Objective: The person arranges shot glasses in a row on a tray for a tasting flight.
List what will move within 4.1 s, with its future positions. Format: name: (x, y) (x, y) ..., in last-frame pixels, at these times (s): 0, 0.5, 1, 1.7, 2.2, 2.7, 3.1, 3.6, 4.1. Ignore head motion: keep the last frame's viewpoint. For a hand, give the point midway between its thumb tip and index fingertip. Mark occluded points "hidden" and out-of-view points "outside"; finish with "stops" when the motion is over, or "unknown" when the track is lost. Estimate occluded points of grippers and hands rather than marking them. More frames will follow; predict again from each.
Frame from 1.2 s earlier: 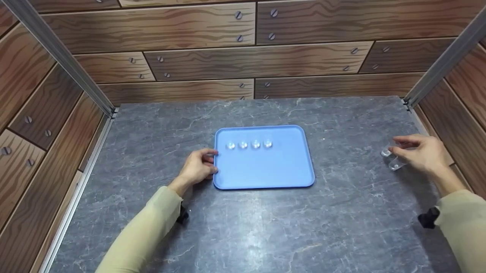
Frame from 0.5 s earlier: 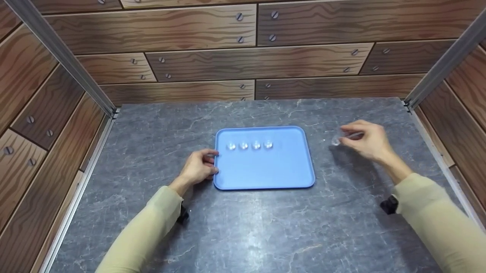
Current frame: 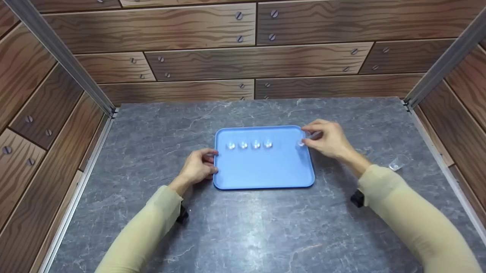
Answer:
clear shot glass: (302, 142) (285, 142) (280, 142) stops
right hand: (308, 139) (290, 139) (285, 139) (305, 139) (343, 139) (385, 151) (401, 163) (402, 163) (399, 160)

